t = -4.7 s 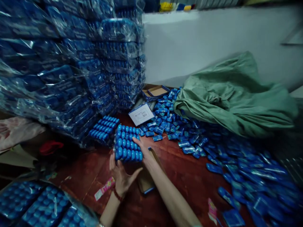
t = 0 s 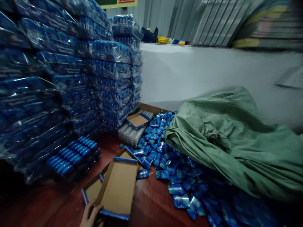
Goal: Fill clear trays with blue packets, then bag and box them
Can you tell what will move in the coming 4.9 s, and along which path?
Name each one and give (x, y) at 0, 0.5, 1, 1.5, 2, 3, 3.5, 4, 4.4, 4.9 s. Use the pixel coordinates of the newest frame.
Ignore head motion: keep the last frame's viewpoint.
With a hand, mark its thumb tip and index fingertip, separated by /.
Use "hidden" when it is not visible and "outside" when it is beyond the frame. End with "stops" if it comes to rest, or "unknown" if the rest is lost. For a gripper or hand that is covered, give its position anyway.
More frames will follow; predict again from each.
shallow blue cardboard box: (118, 188) (111, 180) stops
shallow blue cardboard box: (138, 120) (138, 120) (132, 129) (114, 154) stops
left hand: (98, 215)/(104, 204) (128, 148)/(131, 140) (126, 143)/(126, 143) (91, 210)/(83, 189) unknown

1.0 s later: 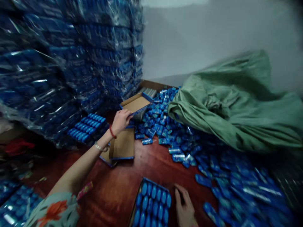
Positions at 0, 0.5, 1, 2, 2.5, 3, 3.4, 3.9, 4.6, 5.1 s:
clear tray of blue packets: (152, 206) (151, 218) (152, 221) outside stops
shallow blue cardboard box: (151, 207) (148, 221) (149, 226) outside stops
shallow blue cardboard box: (136, 104) (121, 129) stops
clear plastic bag: hidden hidden hidden hidden hidden hidden outside outside (176, 170) (169, 169)
left hand: (132, 117)/(132, 117) (111, 163)/(101, 151) unknown
right hand: (176, 190)/(174, 186) (165, 190)/(159, 184) (181, 218)/(180, 195) unknown

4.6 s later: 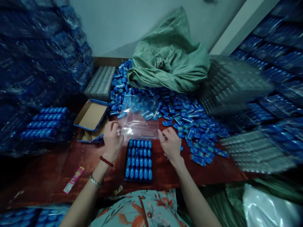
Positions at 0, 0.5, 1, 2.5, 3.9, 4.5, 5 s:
clear tray of blue packets: (139, 160) (139, 160) (139, 160) (139, 160) (138, 119) (135, 117) (135, 118)
shallow blue cardboard box: (138, 163) (138, 163) (138, 163) (138, 163) (136, 135) stops
clear plastic bag: (140, 117) (142, 125) (138, 131) (138, 162) (138, 122) (132, 116) (135, 115)
left hand: (119, 132)/(122, 129) (129, 137)/(130, 142) (126, 142)/(128, 144) (114, 210)/(118, 200) (125, 104)/(123, 107) (123, 96)/(128, 97) (123, 100)/(127, 104)
right hand: (160, 132)/(161, 138) (155, 139)/(152, 137) (152, 142)/(153, 143) unknown

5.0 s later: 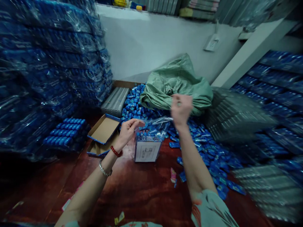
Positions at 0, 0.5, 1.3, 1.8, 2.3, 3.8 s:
clear tray of blue packets: (149, 137) (147, 138) (146, 137) (146, 140) (147, 141) (141, 164)
shallow blue cardboard box: (147, 151) (147, 152) (144, 150) (144, 155) (149, 153) (140, 173)
clear plastic bag: (151, 134) (147, 135) (147, 135) (150, 139) (151, 143) (142, 166)
left hand: (140, 120)/(143, 123) (138, 121)/(141, 121) (129, 120)/(133, 122) (139, 148)/(145, 148) (135, 163)/(144, 163) (132, 145)/(135, 154)
right hand: (179, 97)/(175, 99) (142, 124)/(139, 119) unknown

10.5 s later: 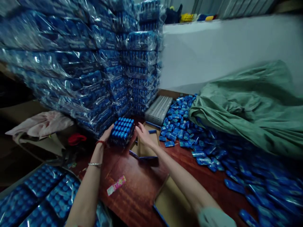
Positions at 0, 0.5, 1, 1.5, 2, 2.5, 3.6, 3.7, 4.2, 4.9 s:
clear tray of blue packets: (122, 129) (126, 136) outside (183, 188) (184, 205) outside (198, 205) stops
left hand: (115, 123)/(116, 126) (122, 139)/(117, 130) (191, 217)/(183, 191) (184, 173)/(178, 159) (182, 191)/(177, 175) (183, 192)/(184, 192) (192, 203)/(196, 186) (196, 207)/(197, 187) outside/(225, 215) outside
right hand: (136, 127)/(138, 124) (131, 138)/(142, 123) outside/(237, 225) (199, 185)/(206, 178) (195, 195)/(199, 185) (192, 201)/(187, 192) outside outside unknown

